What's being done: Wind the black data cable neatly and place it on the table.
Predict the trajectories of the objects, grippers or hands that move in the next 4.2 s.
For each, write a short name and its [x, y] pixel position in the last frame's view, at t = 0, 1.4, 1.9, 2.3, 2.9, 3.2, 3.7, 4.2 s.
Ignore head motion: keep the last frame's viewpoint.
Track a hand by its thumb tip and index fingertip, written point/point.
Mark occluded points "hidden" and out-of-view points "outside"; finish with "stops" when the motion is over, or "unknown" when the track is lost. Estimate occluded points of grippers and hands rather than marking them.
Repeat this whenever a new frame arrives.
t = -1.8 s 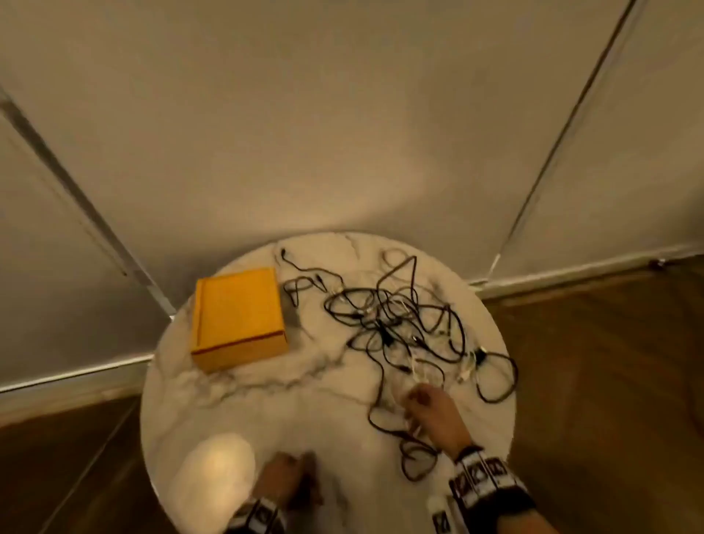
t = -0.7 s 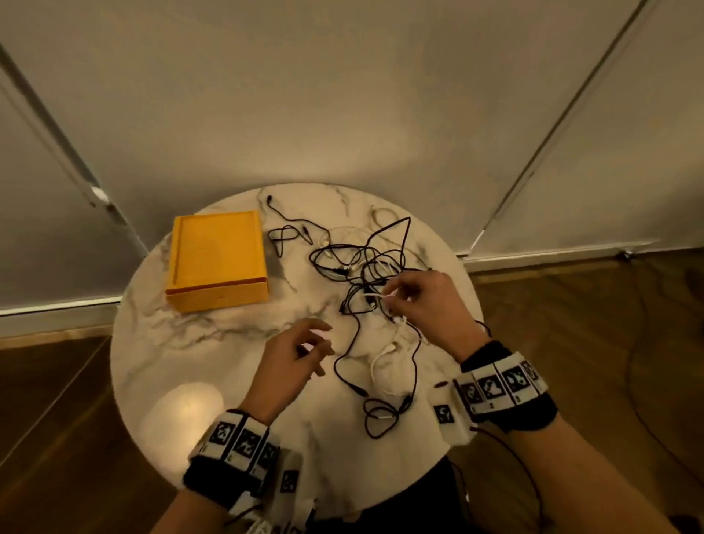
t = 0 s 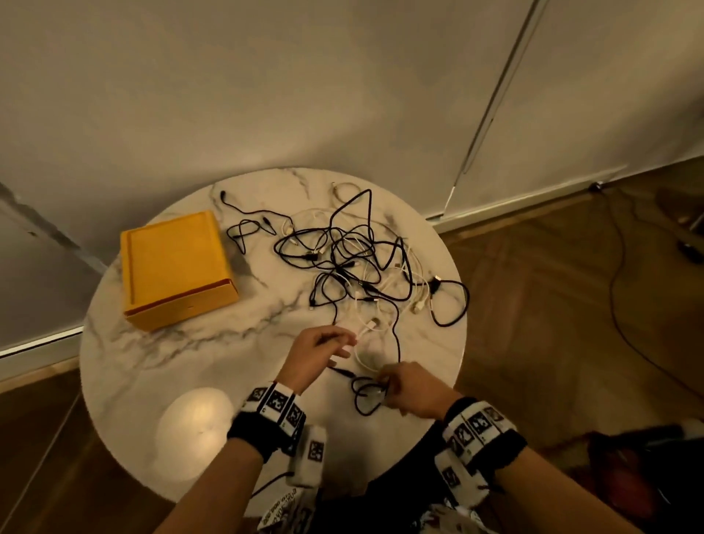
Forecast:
black data cable: [352, 374] [269, 324] [273, 323] [272, 294] [285, 327] [245, 324] [229, 367] [250, 362]
left hand: [345, 336]/[355, 336] [232, 340]/[224, 303] [240, 324]/[250, 316] [259, 328]/[258, 329] [213, 341]/[222, 365] [214, 334]/[224, 360] [180, 328]/[201, 300] [242, 353]/[263, 377]
right hand: [387, 402]/[378, 389] [307, 359]/[312, 374] [268, 351]/[288, 346] [282, 292]/[281, 309] [340, 317]/[340, 290] [246, 334]/[246, 347] [235, 410]/[232, 415] [244, 374]/[246, 371]

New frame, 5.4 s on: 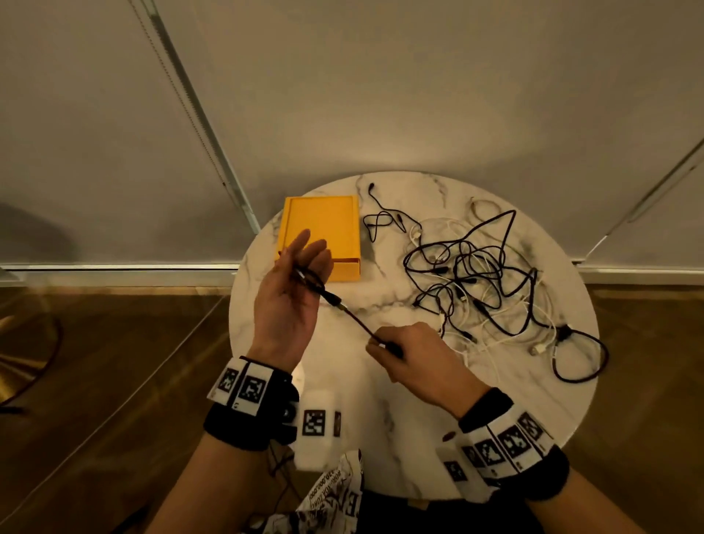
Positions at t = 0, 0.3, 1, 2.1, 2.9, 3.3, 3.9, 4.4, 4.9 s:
black data cable: [332, 299] [357, 321] [342, 257] [414, 217] [466, 146] [422, 124] [375, 151] [393, 315] [343, 320]
left hand: [284, 252]/[309, 234] [361, 293]/[383, 299] [295, 242]/[328, 226] [382, 232]/[396, 224] [457, 142]/[472, 154] [412, 97]/[431, 106] [361, 101]/[381, 106] [365, 293]/[376, 308] [336, 305]/[347, 327]
right hand: [368, 343]/[375, 357] [359, 330]/[355, 332] [406, 295]/[407, 309] [434, 228]/[433, 239] [435, 282]/[445, 273] [431, 277]/[426, 258] [507, 197]/[496, 215] [499, 318]/[508, 328] [353, 330]/[344, 322]

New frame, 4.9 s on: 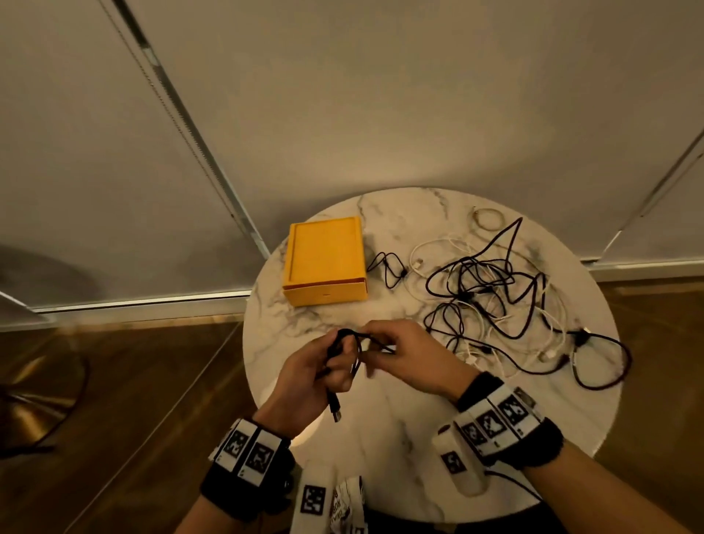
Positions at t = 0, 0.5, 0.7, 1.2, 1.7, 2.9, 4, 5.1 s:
black data cable: [348, 344] [349, 361] [352, 356] [363, 371] [362, 391] [361, 353] [378, 346] [360, 336]
left hand: [340, 329]/[352, 351] [350, 325]/[385, 313] [349, 325]/[372, 307] [372, 355]/[387, 366] [383, 399]/[376, 417] [348, 327]/[382, 320] [369, 320]/[413, 313] [345, 303]/[367, 329]
right hand: [359, 353]/[350, 345] [366, 353]/[372, 382] [363, 389]/[362, 402] [367, 398]/[373, 397] [371, 384]/[368, 365] [391, 368]/[385, 378] [385, 358]/[389, 367] [375, 353]/[366, 356]

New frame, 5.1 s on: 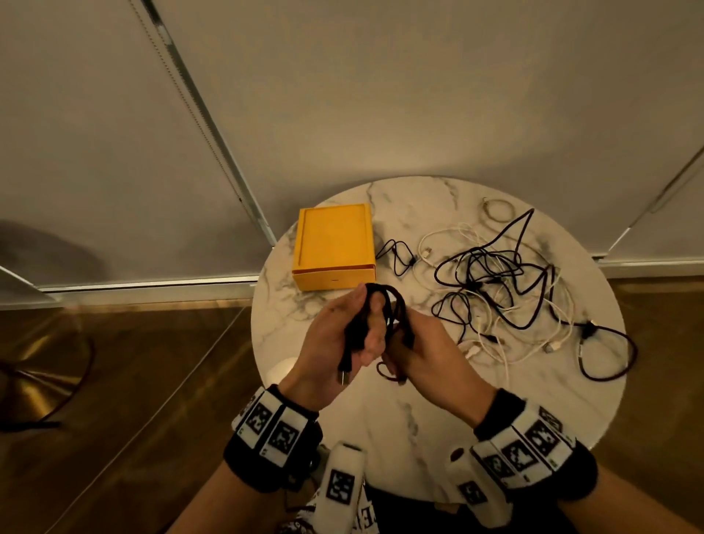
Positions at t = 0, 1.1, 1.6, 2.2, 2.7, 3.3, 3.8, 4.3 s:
black data cable: [376, 317] [371, 335] [377, 330] [358, 320] [360, 333] [383, 352] [373, 343] [377, 339]
left hand: [364, 284]/[387, 309] [365, 318]/[371, 343] [371, 304]/[383, 331] [349, 284]/[355, 301] [362, 297]/[373, 289] [391, 356]/[406, 340] [360, 314]/[374, 302] [364, 308]/[377, 314]
right hand: [389, 335]/[381, 337] [386, 327]/[363, 330] [385, 312]/[379, 334] [400, 322]/[387, 314] [371, 376]/[366, 359] [390, 324]/[404, 318] [394, 338]/[379, 336] [384, 329]/[389, 335]

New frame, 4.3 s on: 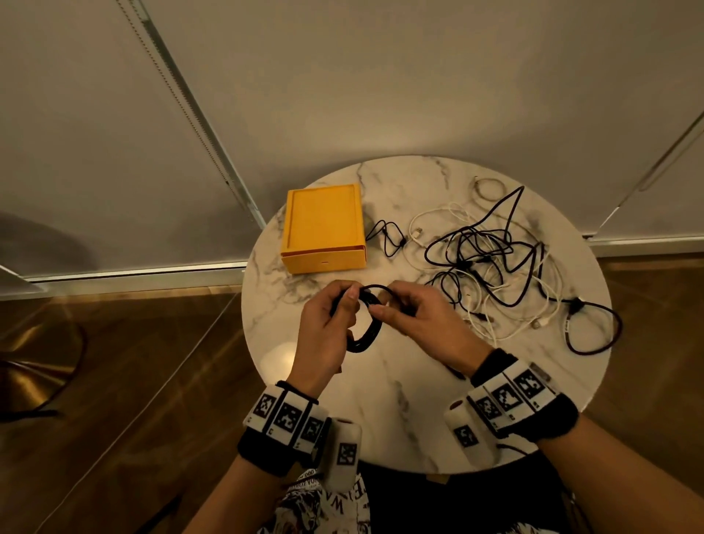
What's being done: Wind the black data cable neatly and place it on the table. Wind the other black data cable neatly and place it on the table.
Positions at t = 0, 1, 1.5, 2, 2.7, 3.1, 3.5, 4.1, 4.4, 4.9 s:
black data cable: [364, 317] [380, 327] [379, 304] [378, 305] [365, 308] [364, 340] [354, 362] [337, 370] [351, 364] [341, 368]
left hand: [351, 287]/[364, 293] [375, 293]/[392, 291] [365, 281]/[375, 267] [368, 267]/[385, 259] [342, 276]/[359, 278] [351, 327]/[358, 325] [349, 350]/[346, 354] [337, 360]/[333, 341] [363, 358]/[371, 352] [456, 349]/[467, 353]
right hand: [371, 306]/[376, 313] [390, 331]/[375, 319] [375, 300]/[376, 293] [376, 278]/[380, 315] [365, 318]/[366, 312] [376, 346]/[369, 332] [360, 370]/[364, 358] [347, 380]/[358, 372] [419, 362]/[423, 365] [501, 370]/[495, 364]

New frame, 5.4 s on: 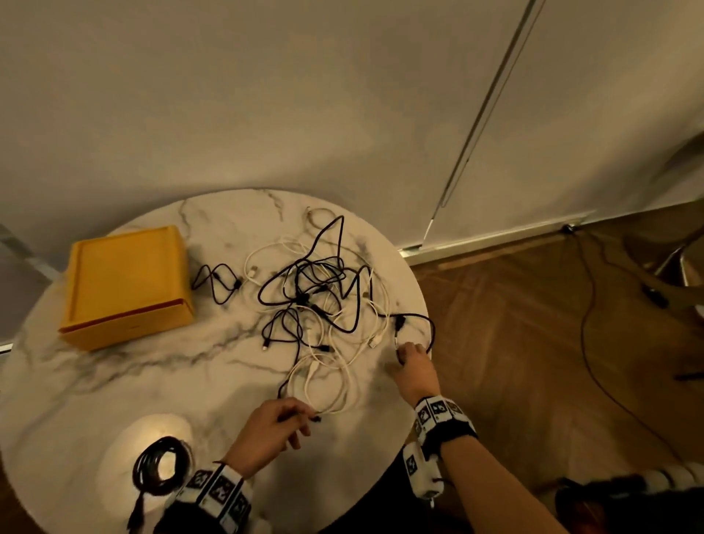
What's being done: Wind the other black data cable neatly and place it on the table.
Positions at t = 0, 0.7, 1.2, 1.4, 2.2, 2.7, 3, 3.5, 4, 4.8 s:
thick black data cable: [328, 281] [324, 263] [281, 279] [280, 303] [297, 157] [258, 73] [252, 131] [282, 165] [338, 290] [215, 308]
left hand: [301, 419]/[313, 422] [224, 314]/[242, 312] [226, 344]/[234, 349] [176, 357]/[192, 372] [160, 348]/[179, 356] [246, 224]/[233, 181] [343, 175]/[343, 162] [316, 219]/[331, 236] [209, 262]/[222, 288] [152, 279]/[161, 312]
right hand: [389, 365]/[398, 357] [375, 168]/[369, 151] [217, 344]/[223, 333] [263, 337]/[275, 319] [316, 88]/[302, 75] outside [233, 6]/outside [320, 182]/[324, 146] [364, 289]/[366, 281] [172, 298]/[161, 265]

